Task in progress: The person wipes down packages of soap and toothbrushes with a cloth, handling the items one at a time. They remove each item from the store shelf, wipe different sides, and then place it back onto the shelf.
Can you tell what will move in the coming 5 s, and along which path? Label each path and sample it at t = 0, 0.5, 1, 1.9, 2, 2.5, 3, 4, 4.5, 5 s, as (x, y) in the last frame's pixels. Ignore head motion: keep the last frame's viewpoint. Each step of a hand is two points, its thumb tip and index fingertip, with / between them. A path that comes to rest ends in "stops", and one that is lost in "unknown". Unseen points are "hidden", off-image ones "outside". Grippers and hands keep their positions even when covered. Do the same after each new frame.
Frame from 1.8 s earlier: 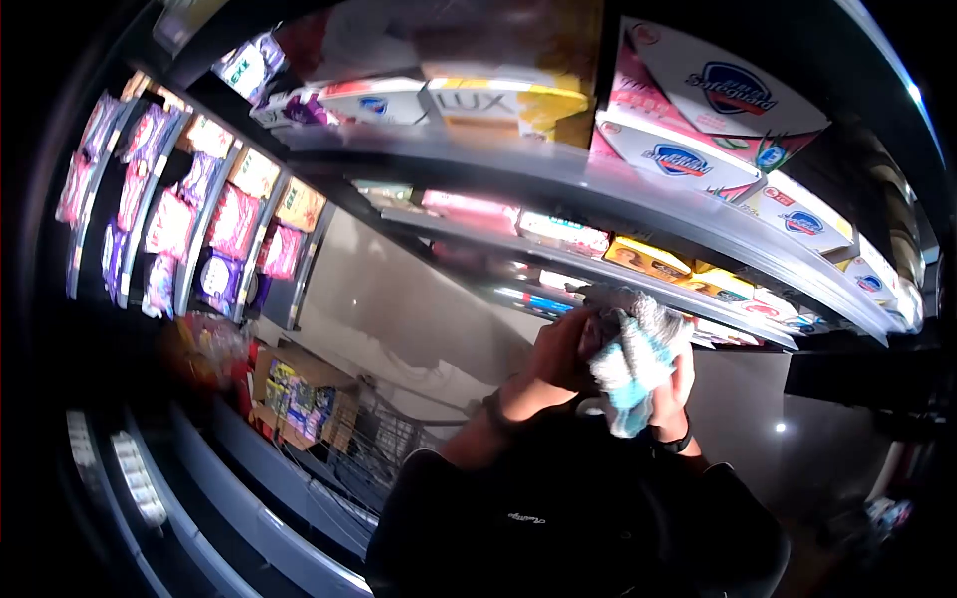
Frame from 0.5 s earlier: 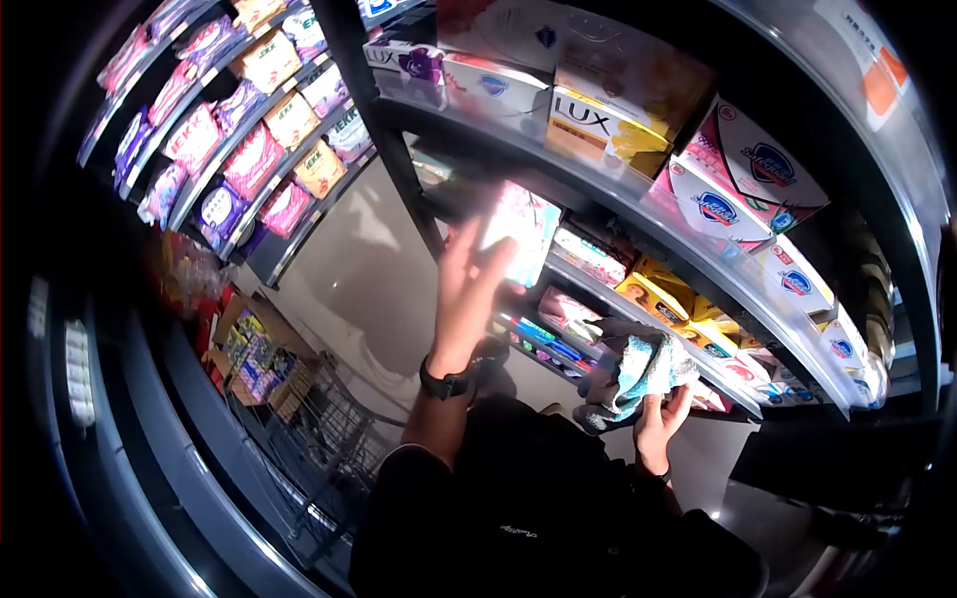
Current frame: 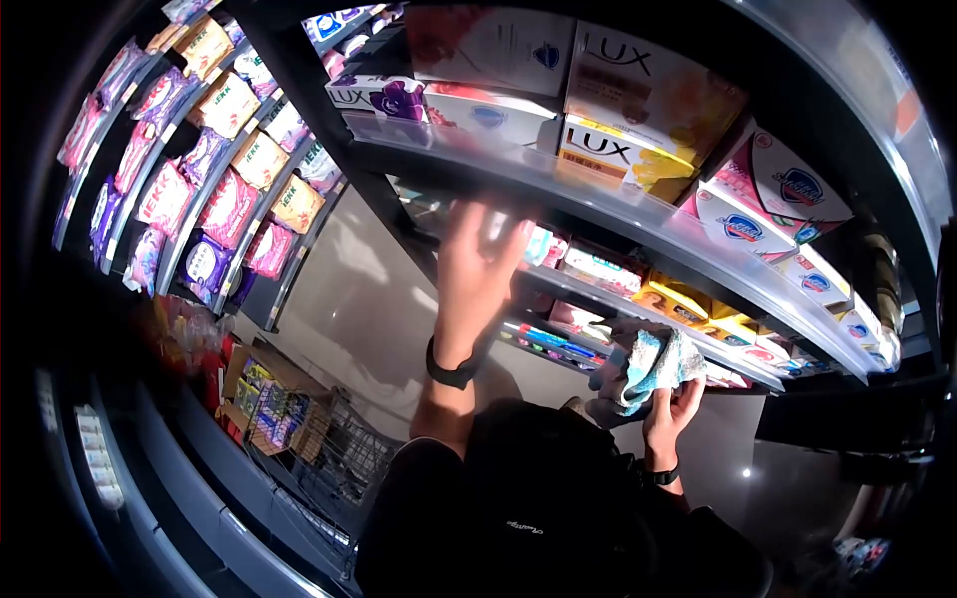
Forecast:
blue and white cloth: (655, 366) (657, 376) (677, 382) (682, 380) (682, 379) (675, 380) (643, 383) (640, 392) (616, 362) (621, 351)
pink and white soap pack: (603, 269) (603, 269) (629, 281) (637, 289) (635, 291) (634, 347) (620, 357) (596, 374) (559, 349) (608, 301)
left hand: (524, 223)/(510, 188) (530, 276)/(521, 269) (614, 294)/(629, 273) (614, 290)/(634, 264) (612, 294)/(632, 269) (623, 367)/(606, 315) (634, 367)/(637, 335) (596, 409)/(607, 346) (553, 367)/(560, 327) (570, 334)/(564, 277)
right hand: (660, 381)/(684, 356) (662, 387)/(685, 368) (679, 394)/(698, 379) (686, 391)/(706, 372) (685, 390)/(705, 370) (672, 389)/(698, 356) (654, 397)/(672, 366) (654, 399)/(664, 362) (628, 373)/(650, 344) (621, 377)/(651, 353)

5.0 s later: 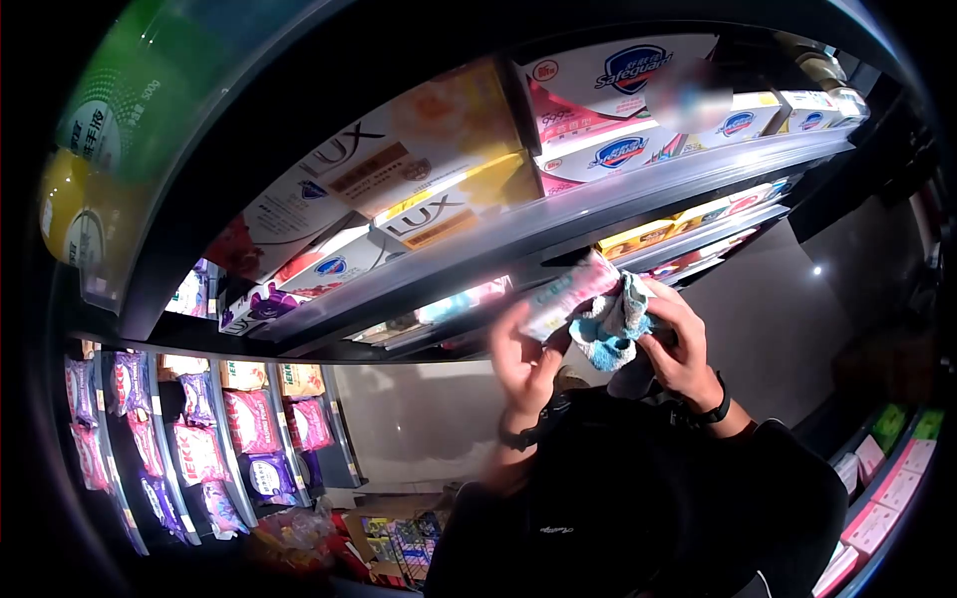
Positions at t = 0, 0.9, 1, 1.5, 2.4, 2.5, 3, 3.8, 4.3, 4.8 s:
blue and white cloth: (615, 323) (635, 324) (631, 324) (624, 321) (618, 317) (623, 316) (641, 311) (649, 313) (710, 307) (743, 297)
light blue and white soap pack: (444, 308) (444, 308) (444, 308) (444, 308) (455, 316) (475, 314) (547, 273) (574, 258) stops
pink and white soap pack: (568, 295) (557, 271) (557, 271) (563, 265) (584, 268) stops
left hand: (562, 342)/(518, 304) (541, 297)/(513, 279) (539, 295)/(517, 277) (549, 282)/(556, 270) (474, 298)/(427, 303) (501, 307)/(459, 307) (560, 279)/(536, 251) (566, 276)/(551, 248) (645, 211)/(622, 200) (642, 213)/(624, 194)
right hand: (634, 341)/(640, 306) (658, 337)/(660, 305) (654, 337)/(655, 306) (646, 334)/(649, 301) (643, 328)/(643, 294) (646, 327)/(647, 293) (660, 324)/(665, 291) (664, 325)/(678, 279) (723, 317)/(737, 273) (754, 304)/(759, 266)

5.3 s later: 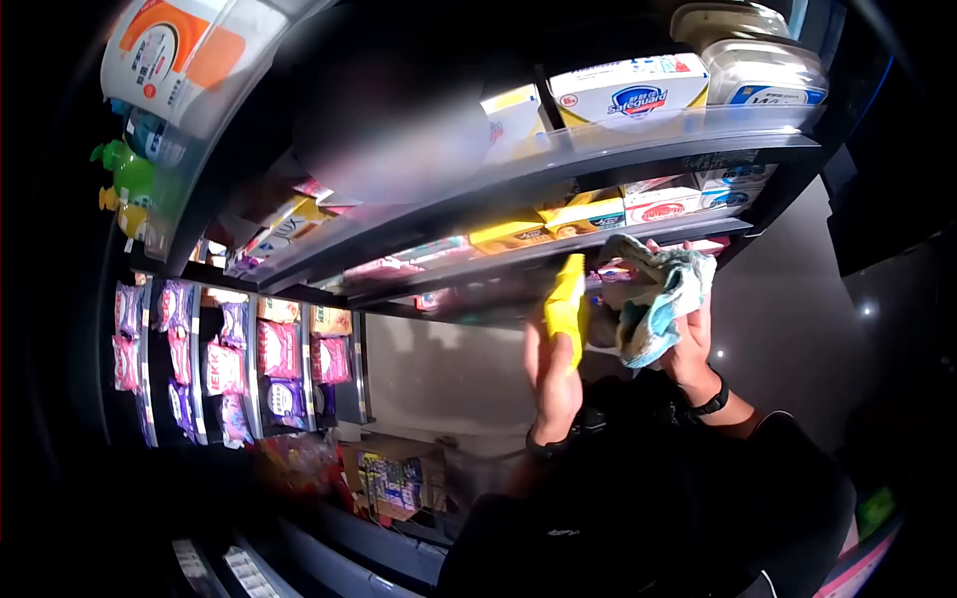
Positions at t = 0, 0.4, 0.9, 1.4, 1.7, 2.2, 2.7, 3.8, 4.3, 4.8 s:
blue and white cloth: (661, 299) (629, 322) (663, 338) (692, 318) (673, 336) (683, 311) (674, 300) (649, 284) (682, 283) (595, 284)
yellow soap packet: (565, 306) (586, 303) (638, 350) (636, 315) (635, 294) (462, 253) (488, 234) hidden (500, 236) (500, 236)
yellow and blue soap box: (583, 212) (583, 212) (583, 212) (583, 212) (583, 212) (583, 212) (583, 212) (553, 226) (591, 290) (575, 270)
left hand: (556, 329)/(545, 295) (598, 352)/(608, 315) (637, 364)/(623, 318) (689, 362)/(680, 327) (641, 330)/(617, 303) (455, 266)/(427, 255) (459, 216)/(450, 211) (568, 214)/(538, 193) (591, 307)/(541, 267) (584, 319)/(550, 259)
right hand: (665, 306)/(677, 249) (622, 393)/(593, 370) (677, 342)/(671, 315) (704, 334)/(700, 310) (700, 340)/(696, 323) (707, 314)/(703, 296) (695, 306)/(693, 287) (671, 296)/(673, 274) (653, 298)/(681, 255) (628, 310)/(610, 279)

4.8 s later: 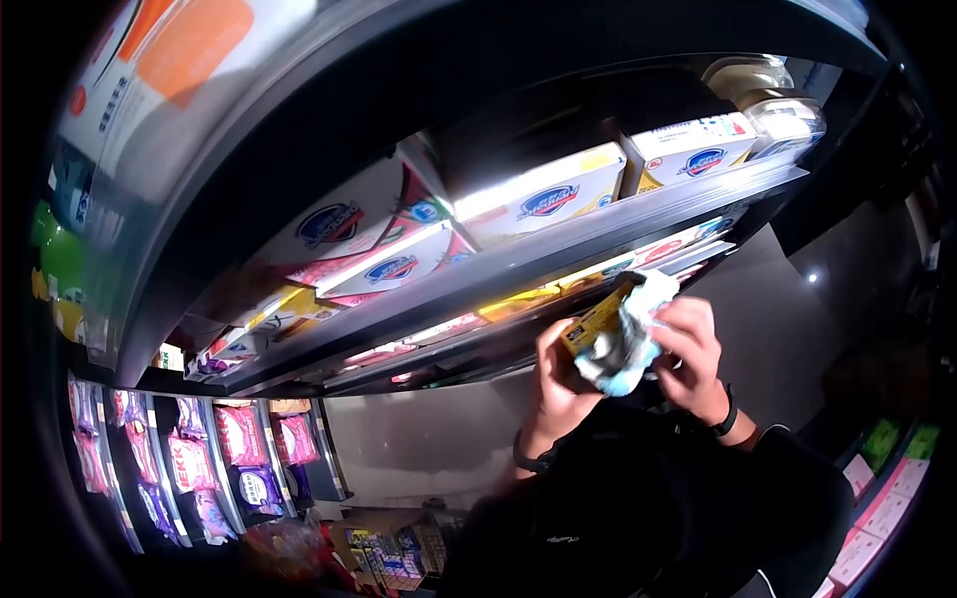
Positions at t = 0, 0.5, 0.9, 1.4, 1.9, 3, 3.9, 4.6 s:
blue and white cloth: (628, 336) (602, 326) (636, 321) (664, 302) (693, 298) (728, 297) (762, 284) (767, 293)
yellow and blue soap box: (595, 324) (556, 312) (580, 294) (582, 282) (587, 275) hidden (594, 269) (594, 269)
white and red soap box: (676, 230) (676, 230) (676, 230) (676, 230) (676, 230) (676, 230) (692, 249) hidden
left hand: (616, 371)/(574, 319) (579, 374)/(506, 298) (554, 312)/(520, 293) (556, 262)/(532, 246) (551, 262)/(541, 254) (654, 240)/(627, 214) (678, 265)/(671, 264) (703, 341)/(709, 325)
right hand: (659, 354)/(649, 330) (640, 336)/(623, 317) (672, 330)/(664, 310) (694, 321)/(694, 296) (719, 314)/(720, 288) (747, 311)/(753, 287) (775, 292)/(779, 272) (765, 338)/(758, 332)

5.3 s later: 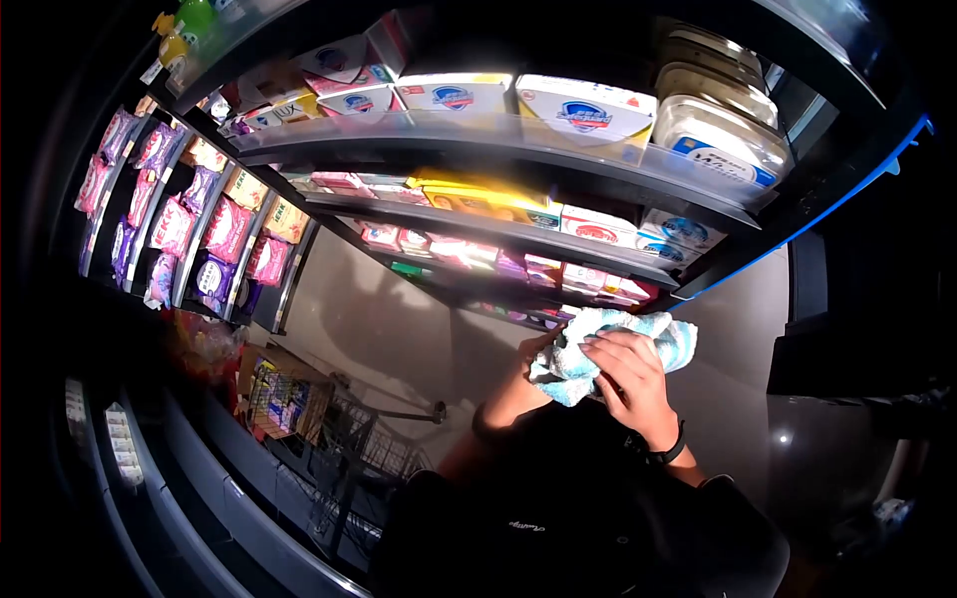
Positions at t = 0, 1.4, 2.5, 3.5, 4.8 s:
blue and white cloth: (606, 350) (575, 352) (665, 379) (665, 384) (687, 387)
white and red soap box: hidden (555, 297) (575, 215) (597, 216) hidden
left hand: (583, 363)/(581, 330) (529, 308)/(525, 270) (580, 197)/(565, 189) (614, 223)/(606, 200) (666, 244)/(651, 201)
right hand: (603, 371)/(594, 347) (591, 367)/(600, 345) (677, 391)/(689, 377) (677, 396)/(689, 381) (698, 397)/(707, 382)

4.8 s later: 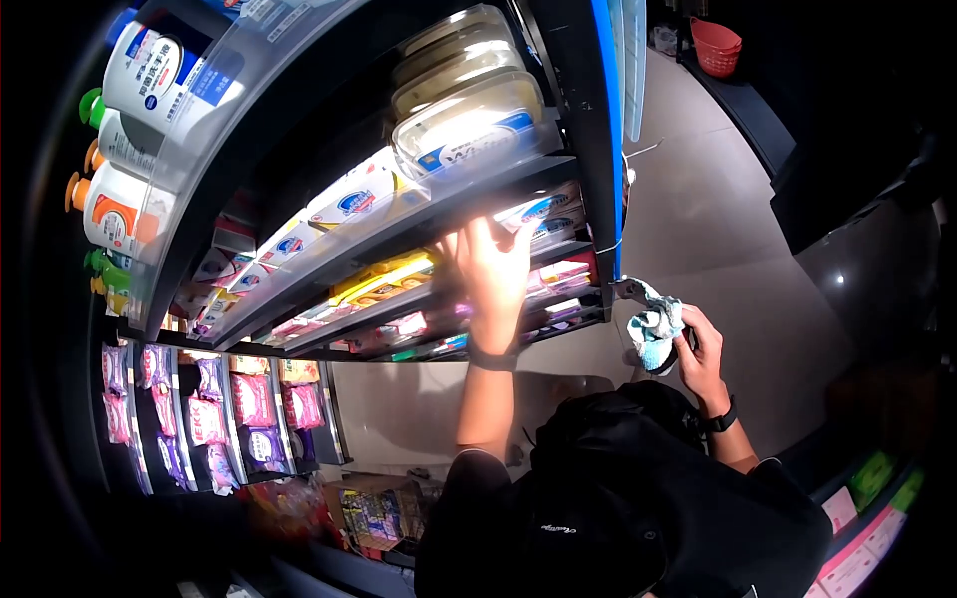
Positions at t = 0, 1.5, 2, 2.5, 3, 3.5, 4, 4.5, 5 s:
blue and white cloth: (655, 327) (564, 342) (586, 345) (675, 319) (709, 306) (706, 301) stops
white and blue soap box: (538, 211) hidden hidden (513, 238) (521, 223) (532, 212) (540, 197) stops
left hand: (534, 224)/(488, 202) (554, 361)/(532, 327) (562, 368)/(539, 322) (517, 271)/(466, 229) (514, 234)/(469, 220) (525, 224)/(488, 216) (532, 223)/(498, 212) (565, 292)/(528, 287) (548, 276)/(494, 282)
right hand: (673, 330)/(672, 311) (572, 384)/(547, 370) (614, 357)/(614, 332) (697, 324)/(697, 303) (729, 308)/(727, 289) (725, 302)/(722, 283) (727, 301)/(725, 279) stops

